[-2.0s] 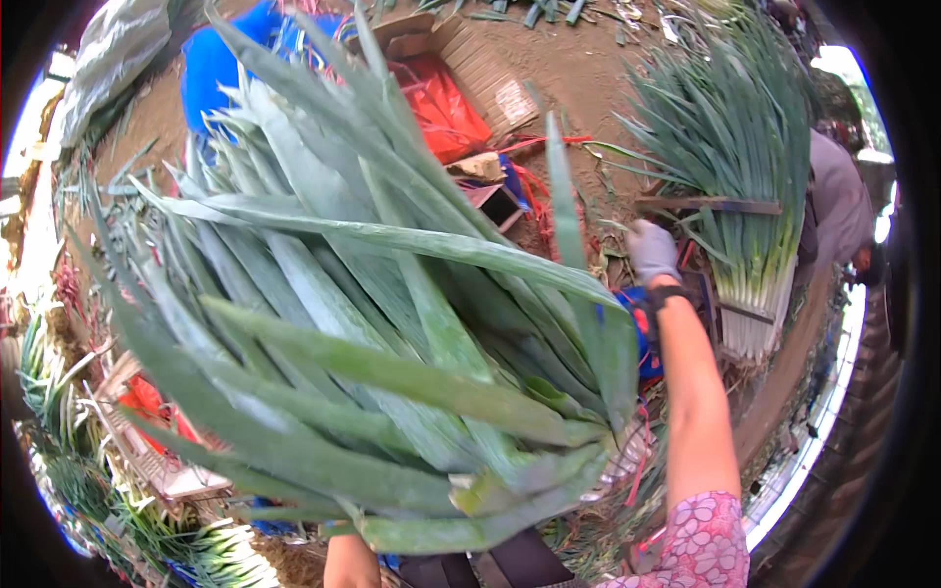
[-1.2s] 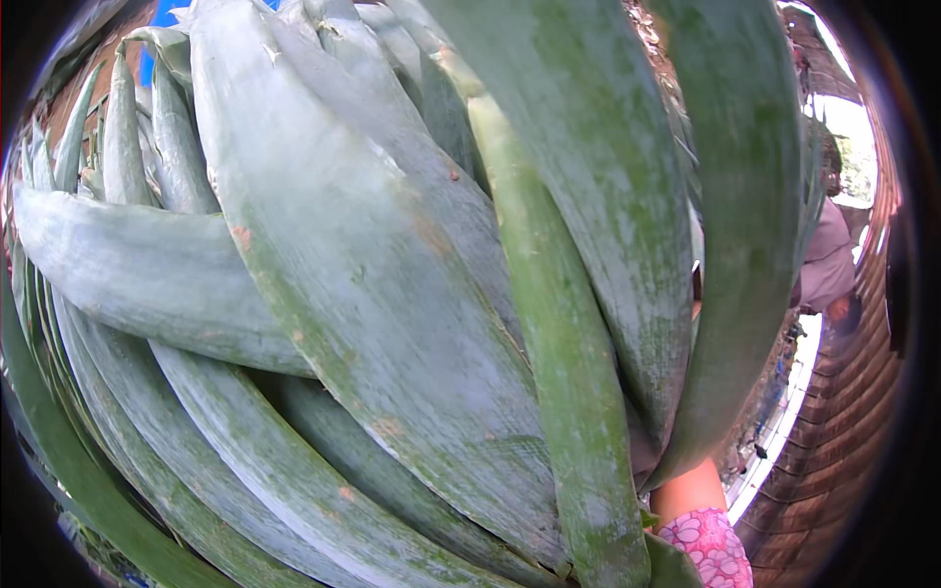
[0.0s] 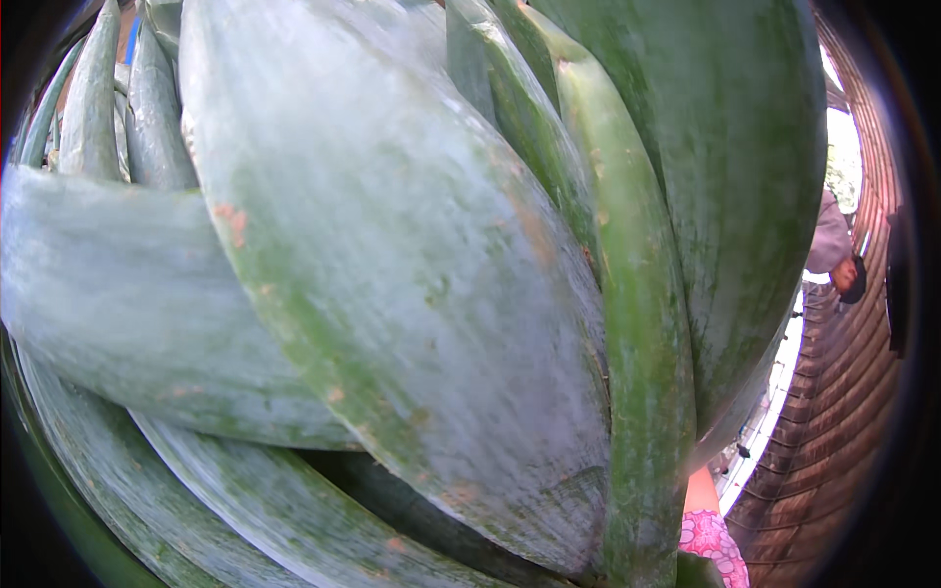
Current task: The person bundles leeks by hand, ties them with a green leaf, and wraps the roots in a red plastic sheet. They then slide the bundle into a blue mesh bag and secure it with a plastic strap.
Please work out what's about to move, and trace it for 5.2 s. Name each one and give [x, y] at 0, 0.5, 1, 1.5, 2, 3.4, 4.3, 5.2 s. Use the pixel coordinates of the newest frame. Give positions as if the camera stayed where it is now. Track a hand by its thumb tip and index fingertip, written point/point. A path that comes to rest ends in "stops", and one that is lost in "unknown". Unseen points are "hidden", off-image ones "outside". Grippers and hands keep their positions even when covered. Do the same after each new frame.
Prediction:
green leaf tie: hidden hidden [668, 308] [699, 543] outside outside outside [462, 558]
left hand: [332, 447]/[342, 440] [301, 472]/[308, 464] [293, 561]/[301, 565] outside outside outside unknown
right hand: [544, 223]/[522, 198] [562, 253]/[546, 252] [697, 325]/[690, 311] [705, 564]/[676, 547] outside outside outside [543, 571]/[561, 549]

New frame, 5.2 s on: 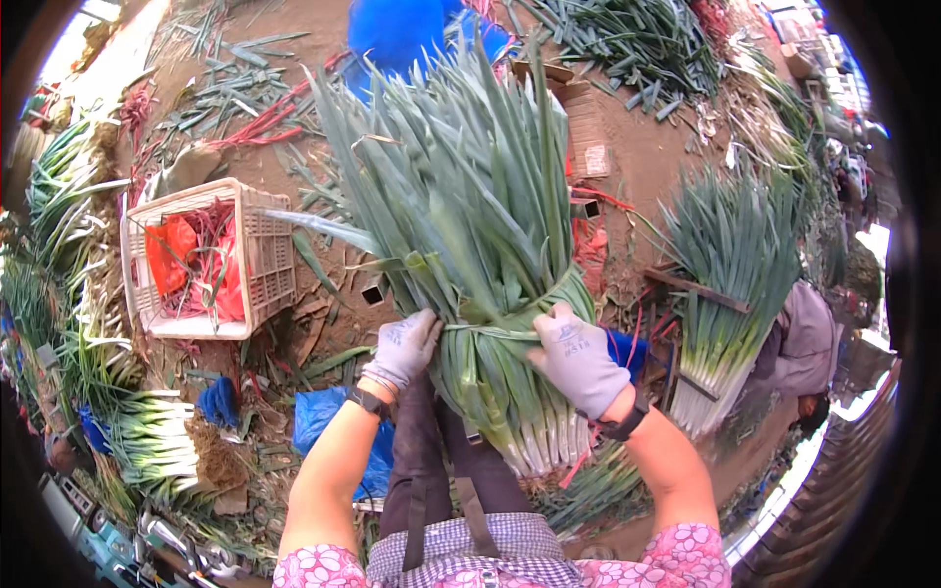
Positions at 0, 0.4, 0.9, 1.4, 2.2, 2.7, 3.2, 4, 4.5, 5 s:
green leaf tie: [493, 332] [435, 363] [460, 334] [450, 316] [468, 343] [484, 344] [487, 350] [493, 352] [491, 347] [480, 336]
left hand: [441, 324]/[429, 327] [439, 332]/[427, 331] [410, 344]/[405, 358] [497, 341]/[500, 355] [446, 352]/[451, 333] [371, 370]/[362, 347] [479, 352]/[474, 350] [481, 351]/[480, 331] [483, 340]/[484, 317] [435, 332]/[432, 327]
right hand: [530, 341]/[541, 330] [454, 381]/[456, 366] [470, 351]/[477, 333] [469, 360]/[469, 333] [477, 348]/[482, 342] [485, 362]/[496, 346] [487, 361]/[498, 347] [488, 365]/[496, 350] [500, 330]/[503, 330] [518, 344]/[521, 337]

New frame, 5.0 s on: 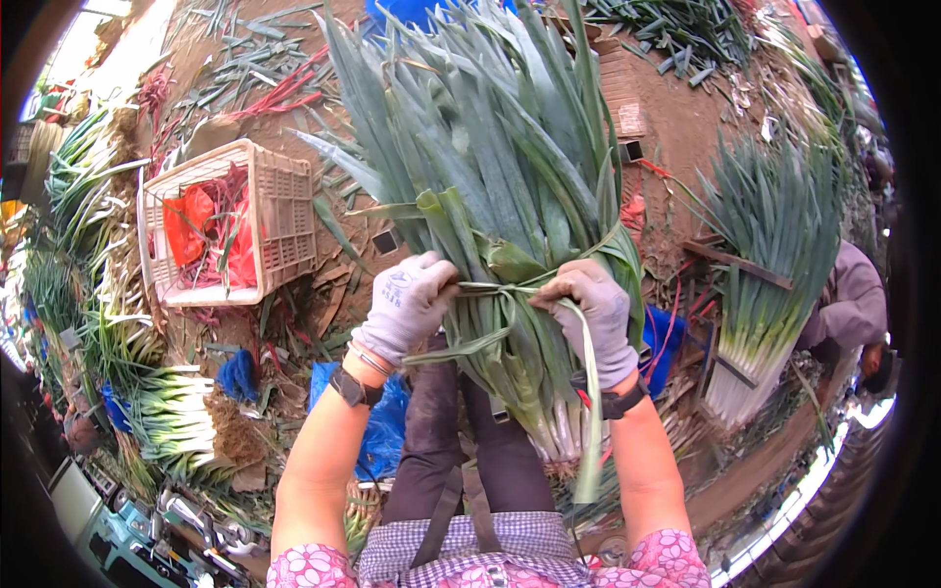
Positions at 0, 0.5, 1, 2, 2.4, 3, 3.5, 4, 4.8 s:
green leaf tie: [503, 290] [501, 291] [510, 255] [610, 222] stops
left hand: [454, 288]/[450, 281] [440, 287]/[440, 269] [465, 257]/[464, 252] [260, 118]/[263, 112] [615, 160]/[610, 137] [595, 159]/[582, 152] [603, 177]/[598, 176] [632, 172]/[633, 147] [405, 37]/[402, 18]
right hand: [547, 301]/[550, 291] [540, 294]/[537, 284] [508, 276]/[516, 256] [482, 261]/[493, 249] [484, 281]/[502, 240] [489, 267]/[500, 239] [496, 266]/[508, 248] [496, 279]/[510, 261] [495, 305]/[512, 294]

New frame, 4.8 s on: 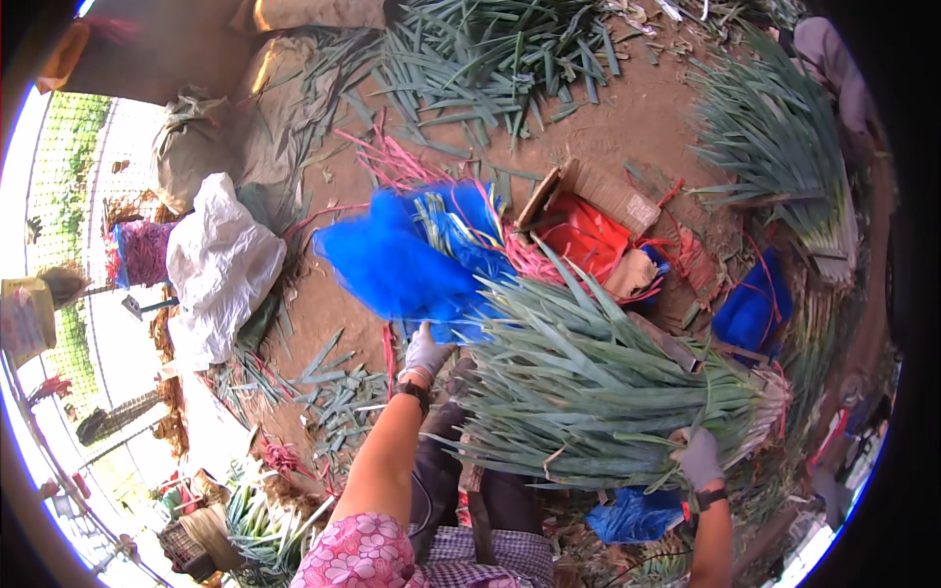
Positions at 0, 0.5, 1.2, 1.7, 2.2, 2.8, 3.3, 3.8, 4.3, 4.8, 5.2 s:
blue mesh bags with yellow drawstrings: [412, 262] [408, 260] [393, 252] [365, 275] [318, 264] [215, 242] [188, 244] [208, 257] stops
bunch of pink plastic straps: [526, 257] [526, 257] [480, 281] [443, 318] [355, 320] [262, 311] [221, 289] [208, 300] stops
thin pink plastic strap: hidden hidden [444, 203] [444, 203] [444, 203] [444, 203] [444, 203] [444, 203] [444, 203] [483, 242] [427, 196]
left hand: [456, 345]/[425, 321] [407, 319]/[381, 300] [408, 275]/[417, 275] [358, 293]/[370, 291] [294, 289]/[304, 279] [188, 289]/[199, 277] [162, 294]/[178, 290] [185, 339]/[197, 342] [384, 311]/[386, 307] [391, 312]/[386, 312] [397, 287]/[402, 278]
right hand: [671, 459]/[675, 443] [514, 325]/[520, 293] [440, 297]/[448, 297] [364, 332]/[366, 304] [394, 373]/[403, 348] [345, 371]/[356, 351] [332, 370]/[346, 356] [316, 353]/[326, 342] [444, 304]/[452, 293] [506, 301]/[514, 295] [390, 261]/[390, 266]

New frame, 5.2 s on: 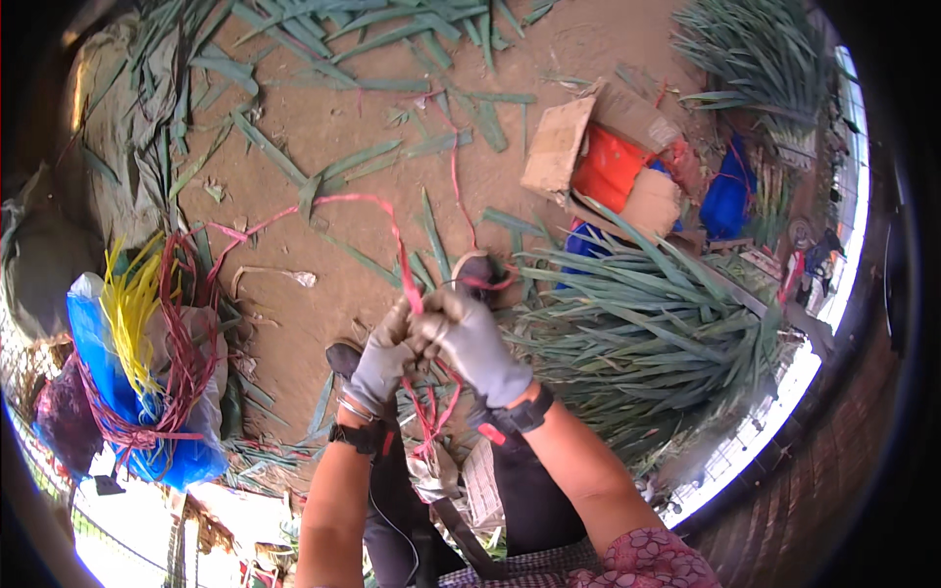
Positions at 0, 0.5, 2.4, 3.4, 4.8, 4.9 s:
long pink plastic strap: [390, 220] [331, 289] [679, 153] hidden hidden hidden
thin pink plastic strap: [459, 198] [511, 423] [779, 188] hidden hidden hidden
cardboard box of red sheets: [606, 159] [606, 159] [606, 159] [561, 179] [706, 153] [706, 153]
blue mesh bags with orange drawstrings: [585, 253] [585, 253] [585, 253] [585, 253] [592, 207] [600, 209]
left hand: [426, 332]/[426, 316] [473, 368]/[480, 375] [811, 138]/[796, 138] [560, 272]/[551, 265] [537, 264]/[533, 261] [541, 260]/[537, 257]
right hand: [419, 316]/[417, 320] [477, 402]/[497, 279] [791, 223]/[781, 217] [566, 222]/[555, 228] [585, 201]/[581, 205] [590, 203]/[583, 206]

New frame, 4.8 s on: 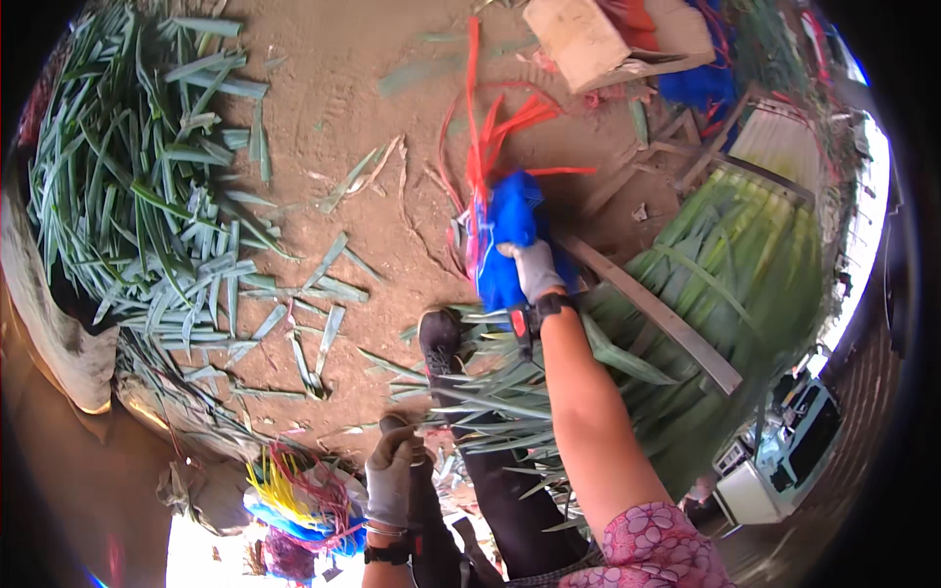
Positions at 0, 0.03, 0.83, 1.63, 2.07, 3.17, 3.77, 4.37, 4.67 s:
blue mesh bags with yellow drawstrings: [298, 507] [298, 507] [298, 507] [298, 507] [298, 507] [298, 507] [298, 507] [298, 507] [320, 516]
bunch of pink plastic straps: [326, 507] [326, 507] [326, 507] [326, 507] [326, 507] [326, 507] [325, 511] [298, 498] [298, 521]
blue mesh bags with orange drawstrings: [504, 243] [513, 244] outside hidden hidden hidden hidden hidden hidden
left hand: [408, 446]/[413, 434] [409, 443]/[413, 431] [291, 479]/[296, 464] [276, 521]/[289, 504] [394, 567]/[393, 550] [373, 544]/[374, 539] [378, 534]/[379, 529] [348, 535]/[365, 530] [360, 528]/[367, 527]
right hand: [492, 244]/[498, 238] [493, 251]/[497, 245] [512, 525]/[498, 456] unknown

